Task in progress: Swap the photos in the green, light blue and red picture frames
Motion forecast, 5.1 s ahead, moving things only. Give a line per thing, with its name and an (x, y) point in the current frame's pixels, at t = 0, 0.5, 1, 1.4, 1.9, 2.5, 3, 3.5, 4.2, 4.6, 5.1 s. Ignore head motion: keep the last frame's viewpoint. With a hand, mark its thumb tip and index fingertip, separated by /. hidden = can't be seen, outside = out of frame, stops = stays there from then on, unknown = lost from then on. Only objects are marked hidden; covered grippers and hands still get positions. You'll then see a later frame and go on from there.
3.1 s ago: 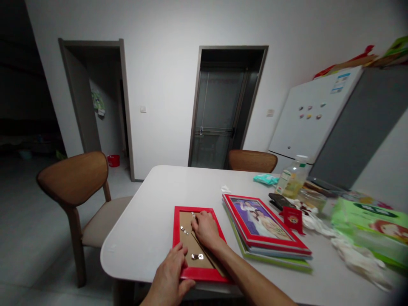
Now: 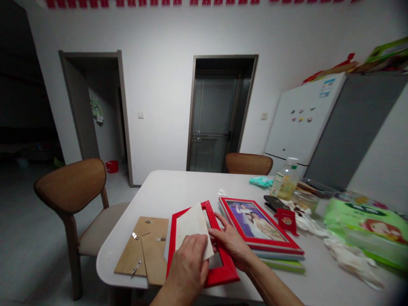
wedding photo of couple in red dress and dark suit: (193, 234) (164, 242) (172, 243) (173, 242) (172, 241) (173, 224) (192, 235) (207, 241) (199, 239) stops
left hand: (200, 260)/(207, 236) (150, 250)/(150, 238) (156, 257)/(155, 242) (165, 271)/(165, 248) (161, 272)/(166, 248) (168, 250)/(175, 225) (177, 236)/(173, 226) (186, 276)/(188, 251) (185, 277)/(188, 251) (186, 277)/(187, 253) (188, 276)/(189, 256)
right hand: (209, 228)/(215, 213) (219, 238)/(217, 225) (219, 240)/(216, 229) (217, 241)/(214, 229) (192, 241)/(192, 223) (185, 219)/(188, 201) (207, 227)/(201, 218) (215, 227)/(209, 223) (209, 226)/(203, 220) stops

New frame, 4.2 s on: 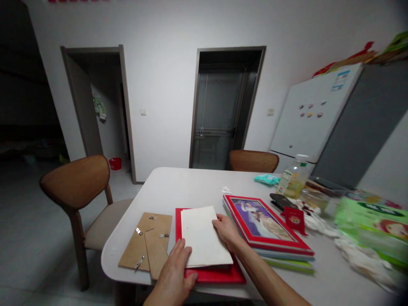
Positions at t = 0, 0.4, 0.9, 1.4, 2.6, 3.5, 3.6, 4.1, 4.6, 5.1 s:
small red picture frame: (205, 244) (205, 245) (205, 245) (203, 244) (203, 244) (203, 244) (203, 244) (196, 236) (200, 240) (200, 239)
brown frame backing board with stand: (149, 241) (149, 241) (149, 241) (149, 241) (144, 247) (200, 240) (201, 241) (197, 235) (201, 237) (201, 237)
left hand: (189, 275)/(192, 249) (190, 276)/(191, 251) (192, 274)/(194, 254) (193, 272)/(195, 258) (139, 287)/(147, 259) (199, 273)/(199, 251) (202, 271)/(201, 250) (196, 261)/(203, 258) (197, 277)/(197, 247) (195, 276)/(195, 248)
right hand: (214, 224)/(207, 217) (215, 225)/(209, 218) (214, 222)/(210, 219) (208, 231)/(211, 221) (151, 276)/(156, 253) (223, 256)/(211, 243) (226, 256)/(213, 242) (210, 250)/(203, 241) (209, 233)/(208, 234) (210, 233)/(206, 233)

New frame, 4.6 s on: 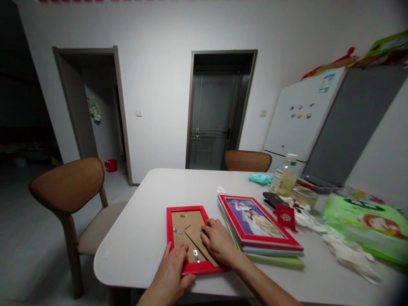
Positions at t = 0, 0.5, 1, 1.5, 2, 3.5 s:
small red picture frame: (194, 240) (194, 239) (194, 241) (193, 242) (195, 242) (196, 248)
brown frame backing board with stand: (193, 237) (194, 237) (193, 238) (192, 240) (194, 240) (193, 246)
left hand: (190, 277)/(191, 247) (189, 276)/(190, 248) (189, 278)/(188, 248) (188, 283)/(189, 251) (188, 280)/(190, 251) (186, 296)/(191, 264)
right hand: (203, 233)/(203, 234) (205, 233)/(201, 233) (207, 232)/(205, 234) (208, 231)/(206, 233) (212, 235)/(208, 237) (186, 214)/(189, 217)

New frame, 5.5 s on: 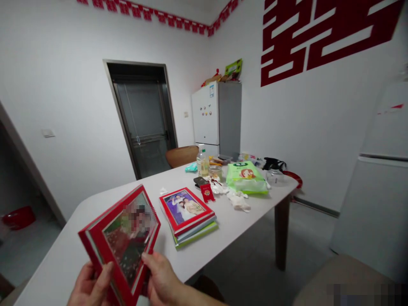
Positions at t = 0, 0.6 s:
small red picture frame: (124, 243) (185, 205)
wedding photo of couple in red dress and dark suit: (129, 239) (184, 203)
left hand: (113, 259)/(106, 248) (177, 225)/(173, 226)
right hand: (144, 251)/(138, 250) (193, 198)/(194, 199)

